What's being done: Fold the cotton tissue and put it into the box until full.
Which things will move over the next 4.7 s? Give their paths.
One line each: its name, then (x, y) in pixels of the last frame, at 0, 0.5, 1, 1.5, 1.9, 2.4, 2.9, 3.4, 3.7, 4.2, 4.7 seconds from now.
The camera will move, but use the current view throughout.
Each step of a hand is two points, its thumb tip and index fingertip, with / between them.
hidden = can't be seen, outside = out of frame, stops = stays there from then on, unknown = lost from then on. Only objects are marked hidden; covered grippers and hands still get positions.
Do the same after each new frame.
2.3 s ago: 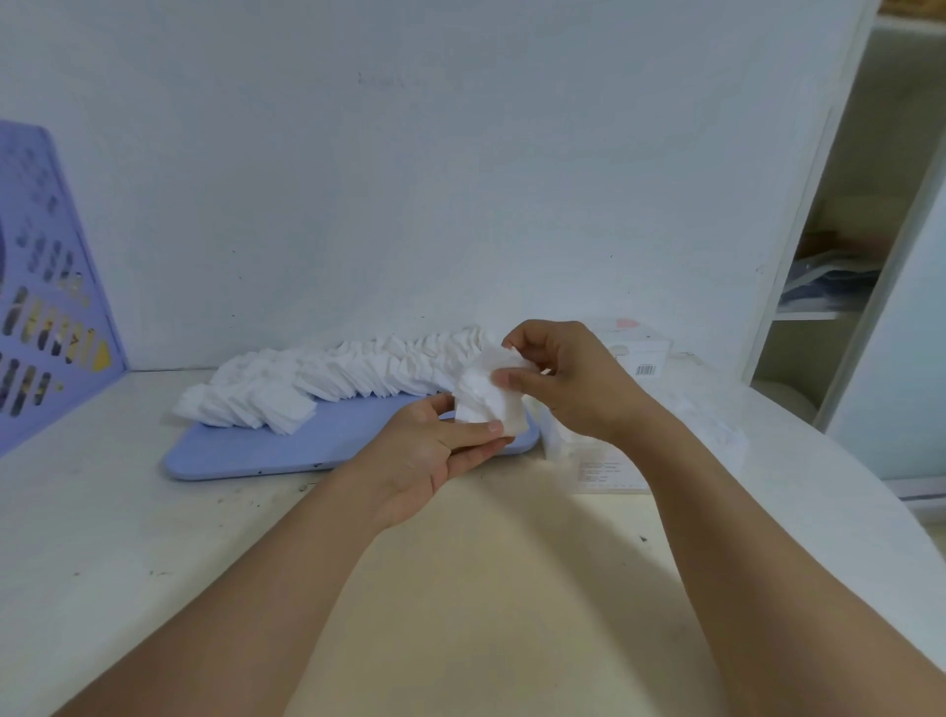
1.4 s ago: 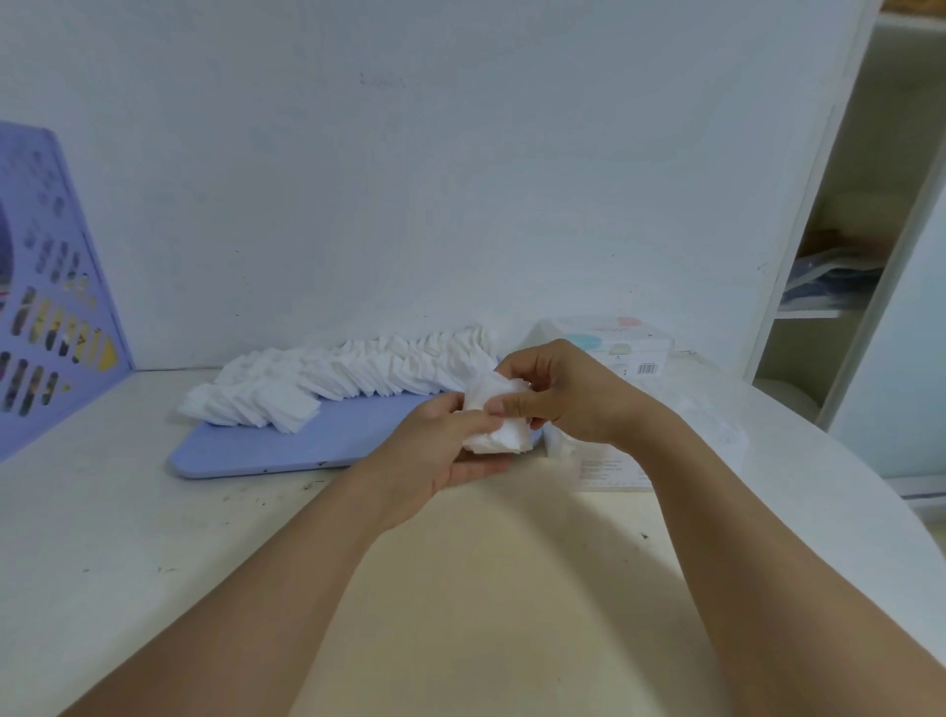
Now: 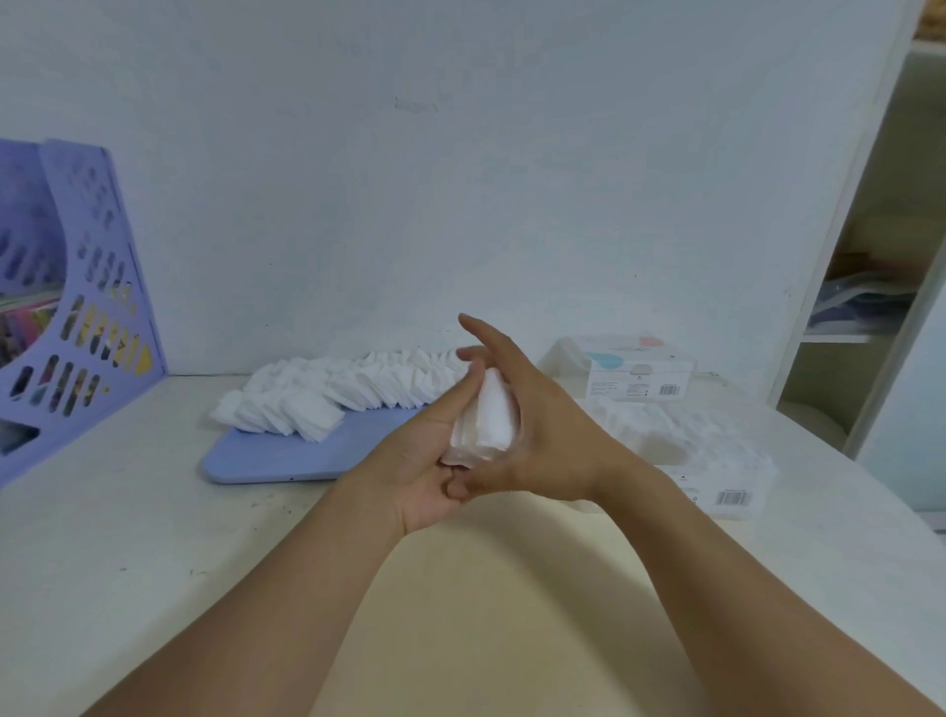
small stack of white cotton tissues: (485, 418) (483, 417) (512, 432) (643, 434) hidden hidden hidden hidden hidden hidden hidden
small stack of white cotton tissues: (281, 412) (281, 412) (281, 412) (281, 412) (281, 412) (281, 412) (281, 412) (272, 408) (274, 393) (442, 384) (482, 437)
left hand: (489, 359)/(523, 379) (490, 356)/(524, 380) (518, 464)/(559, 404) (618, 518)/(636, 444) (597, 481)/(625, 459) (591, 476)/(620, 462) (402, 388)/(410, 366) (235, 411)/(232, 399) (275, 400)/(258, 376) (391, 370)/(399, 367) (486, 387)/(507, 411)
right hand: (454, 486)/(461, 320) (449, 468)/(454, 343) (524, 440)/(495, 398) (625, 415)/(653, 432) (614, 457)/(648, 426) (613, 457)/(620, 401) (439, 390)/(428, 354) (256, 448)/(297, 413) (272, 428)/(299, 411) (430, 387)/(431, 379) (472, 424)/(461, 411)

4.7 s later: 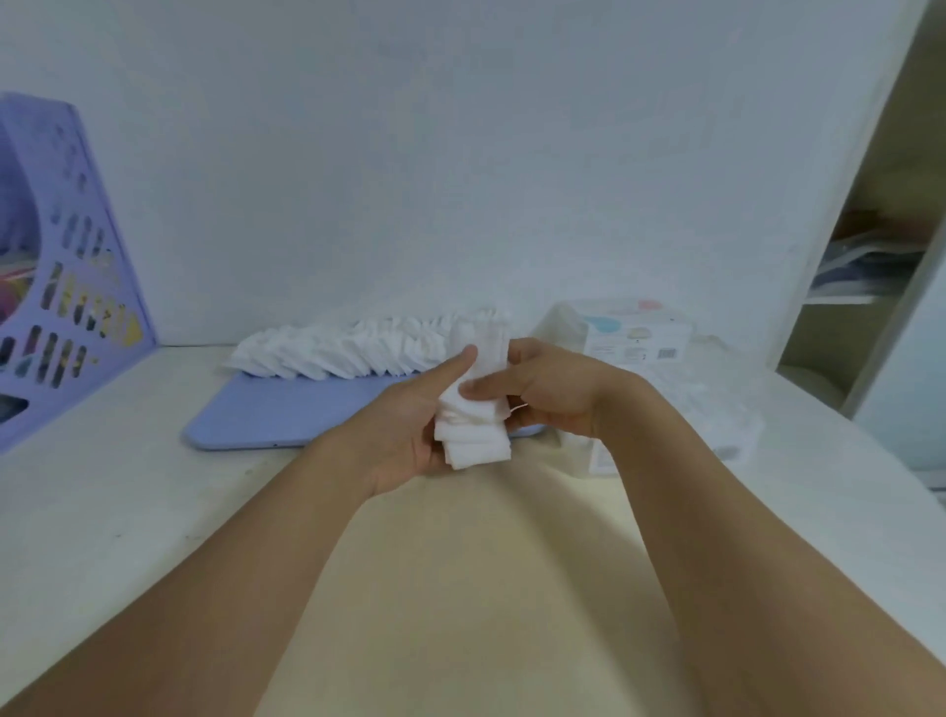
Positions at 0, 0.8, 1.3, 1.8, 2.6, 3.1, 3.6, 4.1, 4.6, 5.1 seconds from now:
small stack of white cotton tissues: (476, 402) (485, 376) (480, 375) (484, 390) (485, 395) (527, 319) (492, 385) (502, 358) (473, 373) (470, 356)
left hand: (478, 351)/(501, 376) (492, 384)/(478, 353) (499, 391)/(473, 335) (498, 402)/(487, 353) (484, 429)/(493, 339) (470, 399)/(455, 358) (471, 413)/(476, 362) (464, 381)/(461, 365) (452, 331)/(486, 348) (483, 360)/(474, 338)
right hand: (465, 389)/(453, 376) (507, 300)/(502, 311) (481, 340)/(481, 349) (482, 360)/(485, 348) (479, 383)/(466, 346) (522, 317)/(517, 287) (490, 384)/(473, 351) (513, 346)/(491, 328) (465, 352)/(442, 329) (466, 368)/(458, 332)

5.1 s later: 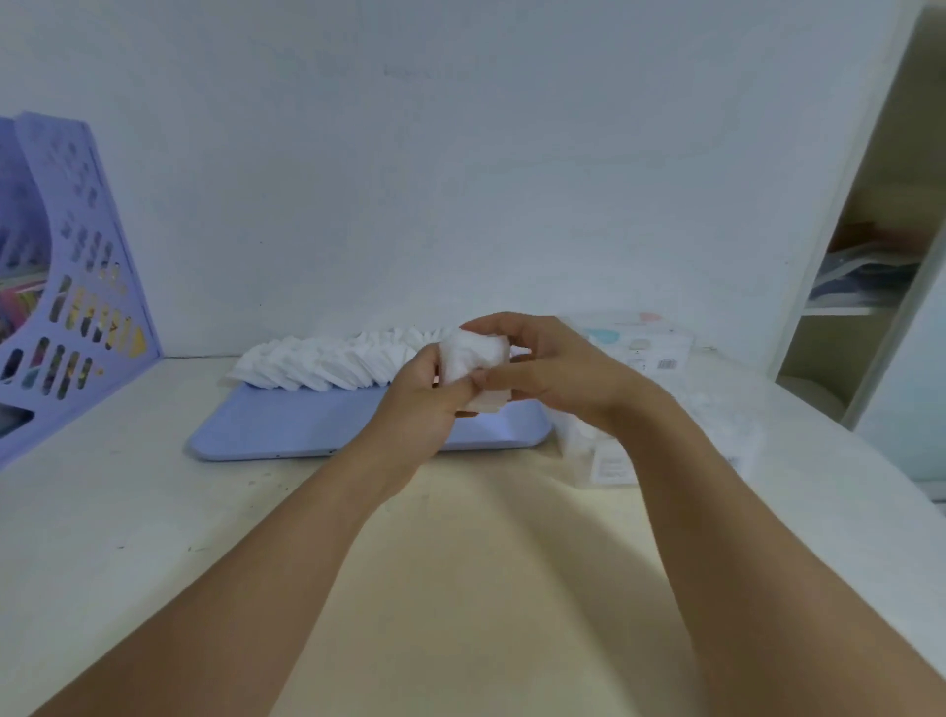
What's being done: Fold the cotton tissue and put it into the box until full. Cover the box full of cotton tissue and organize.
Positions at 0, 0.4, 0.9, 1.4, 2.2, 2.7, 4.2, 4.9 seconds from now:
small stack of white cotton tissues: (475, 368) (623, 359) (616, 422) hidden hidden hidden hidden hidden
left hand: (487, 371)/(479, 350) (605, 405)/(573, 360) (632, 452)/(600, 405) (608, 462)/(603, 445) (597, 473)/(573, 372) (634, 405)/(611, 364) (588, 393)/(605, 393) (661, 422)/(629, 382)
right hand: (471, 380)/(463, 344) (618, 333)/(609, 349) (616, 398)/(653, 408) (592, 427)/(640, 423) (568, 467)/(563, 390) (642, 395)/(652, 371) (720, 413)/(691, 390) (714, 411)/(697, 392)

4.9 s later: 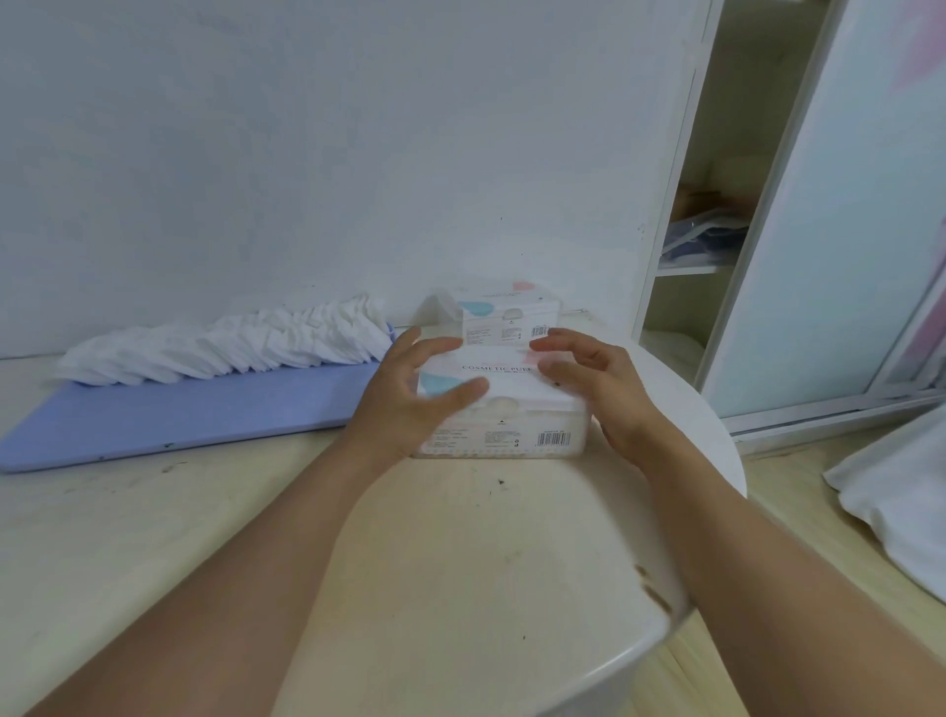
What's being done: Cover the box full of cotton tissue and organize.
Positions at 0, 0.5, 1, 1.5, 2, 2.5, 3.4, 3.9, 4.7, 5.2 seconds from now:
clear plastic cotton tissue box: (500, 404) (499, 388) (503, 389) (504, 389) (493, 390) (497, 382) (480, 360) (476, 351) (491, 301) (469, 311)
clear plastic cotton tissue box: (500, 315) (500, 315) (500, 315) (500, 315) (500, 315) (500, 315) (482, 300) (591, 330) (543, 367) (477, 399)
left hand: (488, 381)/(469, 347) (495, 396)/(414, 329) (494, 397)/(417, 331) (497, 402)/(423, 331) (418, 343)/(397, 347) (473, 399)/(464, 362) (457, 368)/(445, 338) (456, 362)/(442, 338) (468, 318)/(451, 289) (459, 438)/(420, 341)
right hand: (543, 367)/(533, 350) (518, 394)/(529, 344) (527, 378)/(535, 342) (533, 370)/(542, 339) (533, 380)/(534, 356) (524, 406)/(526, 356) (448, 300)/(443, 292) (538, 302)/(537, 326) (557, 392)/(543, 335) (498, 390)/(506, 372)

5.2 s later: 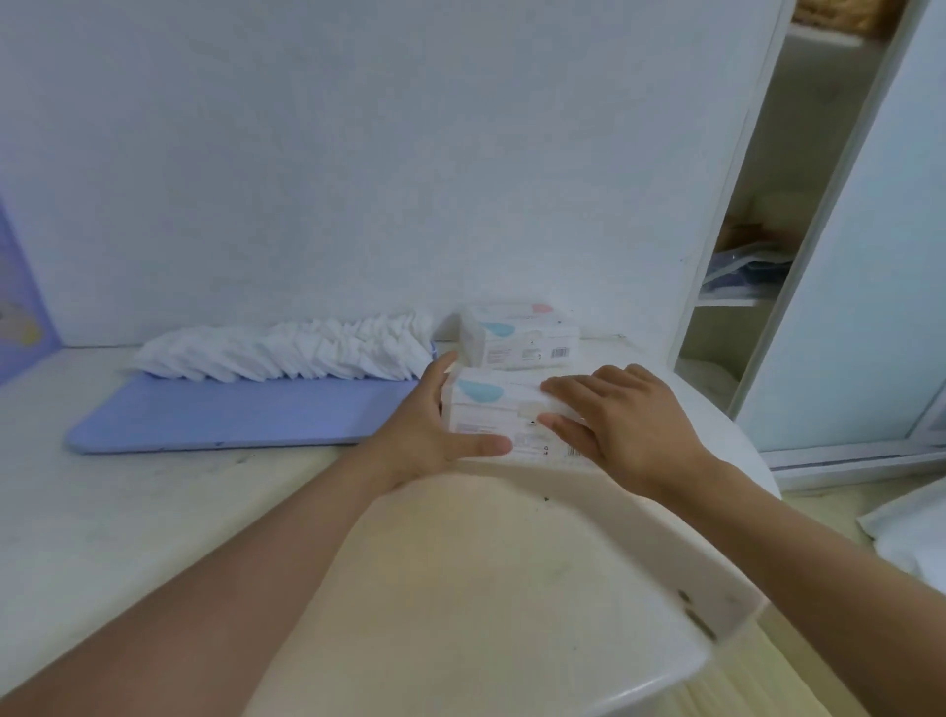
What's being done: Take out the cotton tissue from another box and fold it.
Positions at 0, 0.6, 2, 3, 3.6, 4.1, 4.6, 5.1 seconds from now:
clear plastic cotton tissue box: (525, 417) (527, 445) (585, 438) stops
small stack of white cotton tissues: hidden hidden (404, 385) (405, 363) (407, 362) (407, 381) (394, 371) (390, 363)
left hand: (508, 454)/(475, 359) (513, 472)/(470, 361) (372, 427)/(382, 385) (375, 376)/(400, 381) (385, 393)/(398, 374) (391, 392)/(406, 381) (387, 379)/(400, 366) (382, 375)/(394, 356)
right hand: (549, 411)/(554, 394) (488, 377)/(516, 381) (382, 413)/(411, 374) (417, 351)/(407, 351) (419, 364)/(414, 351) (423, 376)/(407, 356) (402, 374)/(415, 339) (408, 368)/(405, 371)

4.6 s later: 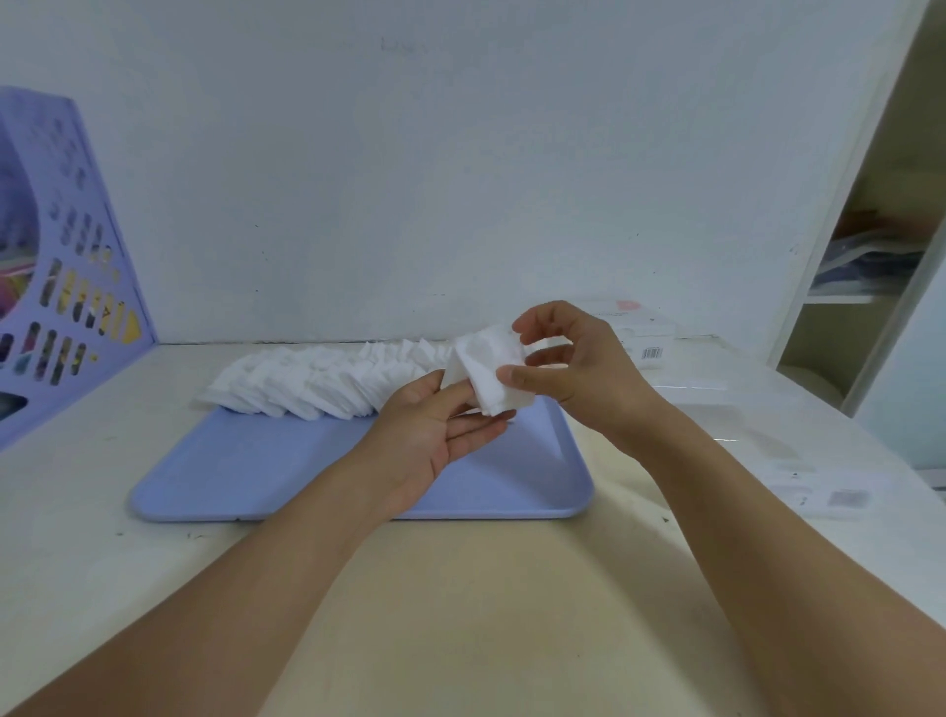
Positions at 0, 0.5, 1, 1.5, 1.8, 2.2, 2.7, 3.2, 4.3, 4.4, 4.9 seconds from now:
small stack of white cotton tissues: (491, 370) (488, 361) (487, 359) (485, 376) (485, 378) (492, 379) (489, 376) (487, 384) (493, 380) (492, 384) (496, 394)
left hand: (485, 378)/(495, 365) (480, 374)/(489, 354) (473, 374)/(482, 356) (477, 390)/(488, 372) (498, 420)/(494, 378) (492, 408)/(496, 375) (480, 406)/(493, 377) (491, 396)/(490, 374) (469, 371)/(485, 366) stops
right hand: (501, 373)/(514, 335) (508, 367)/(502, 370) (510, 363)/(510, 370) (503, 385)/(492, 323) (502, 386)/(505, 358) (521, 365)/(498, 368) (514, 360)/(504, 368) (488, 371)/(490, 354) (504, 373)/(492, 360) (504, 376)/(493, 368) (499, 385)/(495, 366)

